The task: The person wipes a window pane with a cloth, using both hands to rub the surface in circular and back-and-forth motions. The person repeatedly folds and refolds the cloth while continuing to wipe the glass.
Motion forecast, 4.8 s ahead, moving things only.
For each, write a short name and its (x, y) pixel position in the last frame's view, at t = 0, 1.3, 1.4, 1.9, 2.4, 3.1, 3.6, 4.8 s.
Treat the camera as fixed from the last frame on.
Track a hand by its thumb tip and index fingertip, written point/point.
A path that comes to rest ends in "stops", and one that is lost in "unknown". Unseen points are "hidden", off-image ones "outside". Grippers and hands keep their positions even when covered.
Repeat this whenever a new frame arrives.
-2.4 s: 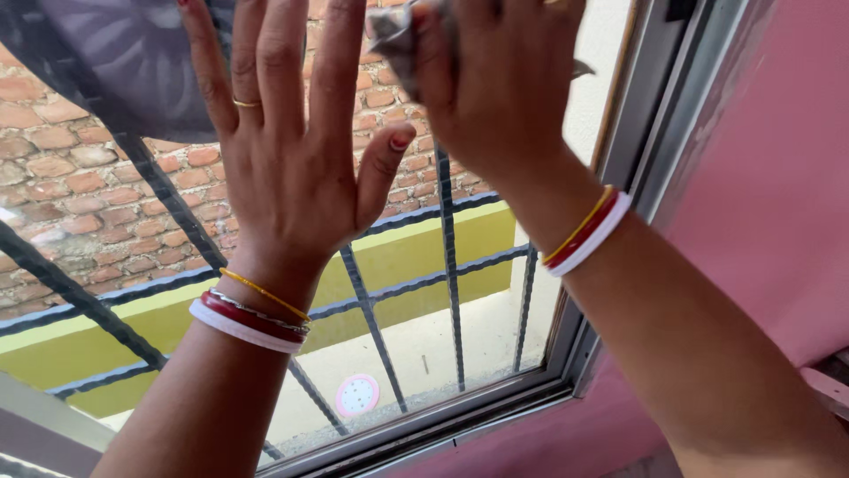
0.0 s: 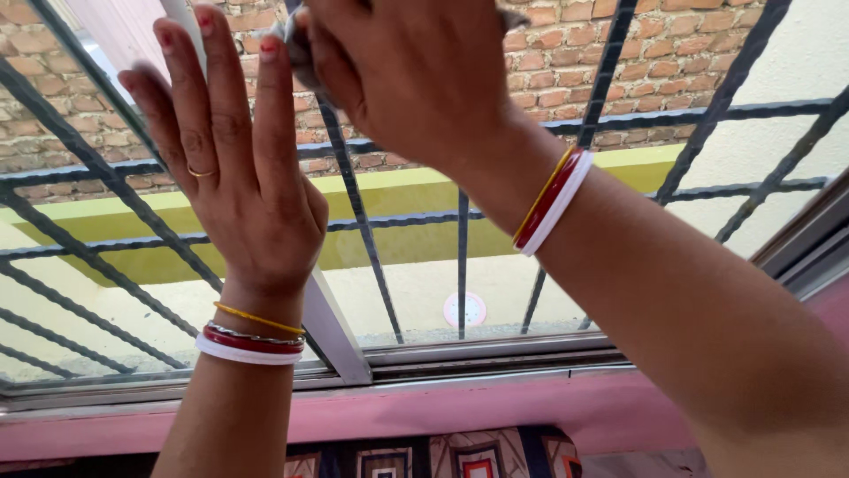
grey cloth: hidden (356, 243) (393, 186) (373, 166) (473, 127) (630, 65) (554, 191) (609, 178)
left hand: (262, 114)/(264, 37) (311, 154)/(281, 72) (341, 167)/(311, 94) (367, 246)/(348, 190) (411, 179)/(371, 104) (415, 156)/(372, 94) (476, 172)/(439, 106) (515, 218)/(499, 161)

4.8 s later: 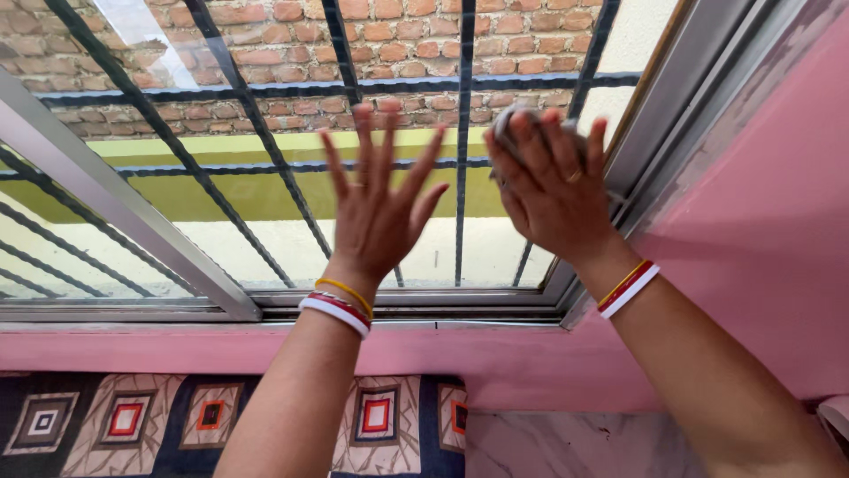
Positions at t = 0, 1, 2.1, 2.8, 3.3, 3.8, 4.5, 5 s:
grey cloth: (537, 146) (454, 101) (317, 187) (266, 132) (277, 245) (255, 226) (357, 177) (366, 274)
left hand: (446, 179)/(424, 119) (341, 208)/(207, 160) (325, 260)/(239, 214) (217, 240)/(117, 213) (194, 256)/(141, 222) (212, 260)/(155, 232) (295, 253)/(288, 238) (323, 275)/(316, 266)
right hand: (503, 178)/(486, 135) (425, 159)/(397, 103) (292, 212)/(256, 173) (263, 174)/(221, 134) (281, 270)/(230, 258) (264, 256)/(222, 231) (354, 212)/(315, 188) (384, 288)/(340, 284)

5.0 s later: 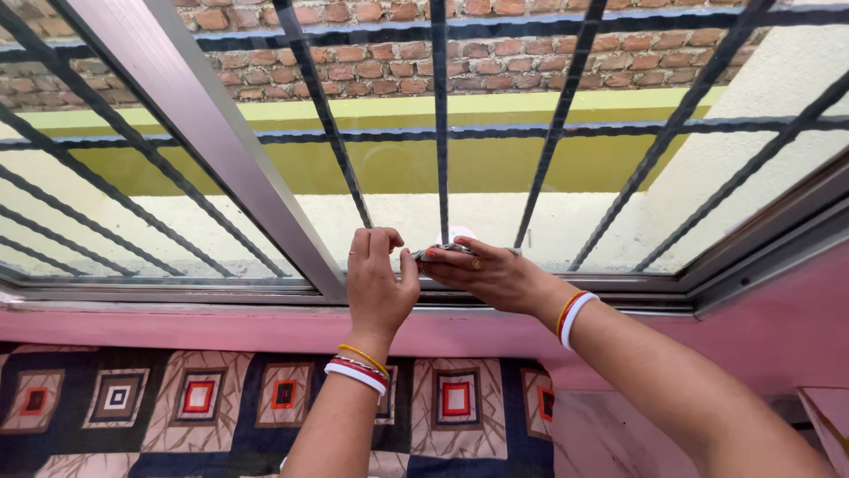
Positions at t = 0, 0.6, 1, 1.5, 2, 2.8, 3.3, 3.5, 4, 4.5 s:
grey cloth: (444, 251) (536, 174) (526, 207) (551, 228) (574, 220) (694, 182) (655, 160) (649, 210) (634, 254) (820, 105)
left hand: (402, 253)/(396, 243) (471, 245)/(463, 226) (476, 249)/(474, 219) (483, 253)/(472, 224) (558, 247)/(543, 207) (710, 218)/(766, 180) (659, 196)/(702, 162) (672, 239)/(698, 204) (619, 282)/(678, 268) (799, 161)/outside
right hand: (462, 267)/(417, 262) (529, 212)/(504, 185) (542, 228)/(506, 212) (555, 244)/(526, 231) (598, 241)/(599, 186) (814, 243)/(788, 214) (798, 224)/(783, 209) (796, 231)/(788, 226) (804, 227)/(792, 216) outside/(839, 168)

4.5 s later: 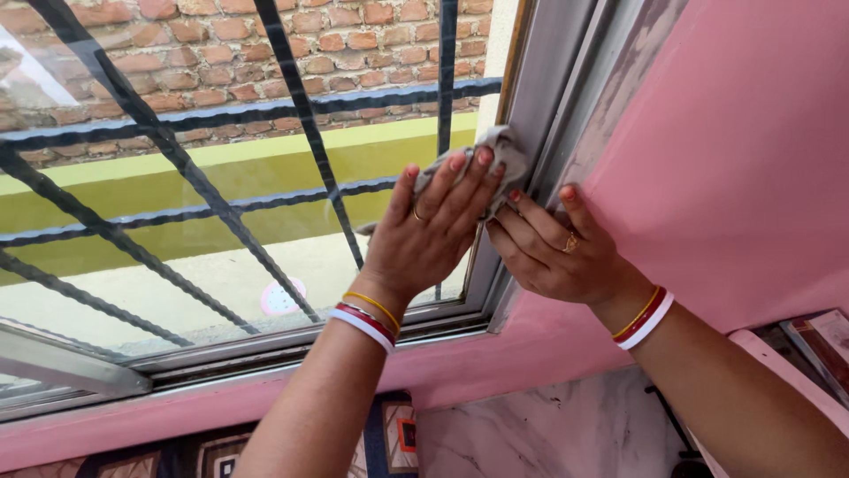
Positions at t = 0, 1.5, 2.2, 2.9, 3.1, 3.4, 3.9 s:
grey cloth: (471, 173) (356, 32) (191, 35) (253, 109) outside (280, 114) outside
left hand: (476, 215)/(493, 168) (399, 101)/(356, 9) (264, 86)/outside (317, 158)/(332, 98) (187, 35)/outside (328, 166)/(332, 100) (54, 66)/outside
right hand: (505, 231)/(492, 220) (421, 179)/(462, 86) (438, 88)/outside (336, 93)/outside (312, 88)/outside (345, 107)/(319, 34) (227, 108)/(162, 29)

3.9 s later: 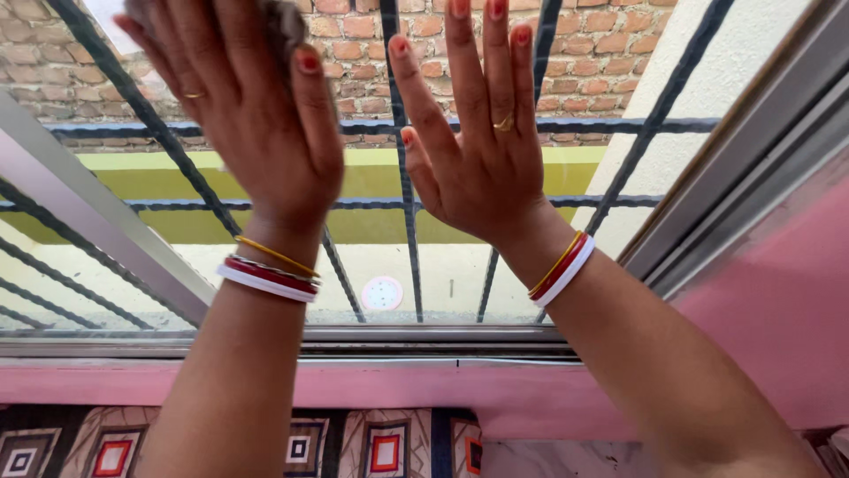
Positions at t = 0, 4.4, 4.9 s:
grey cloth: (272, 33) outside outside
left hand: (314, 74)/outside outside outside
right hand: (435, 120)/(408, 49) (734, 128)/(819, 20) (813, 40)/outside

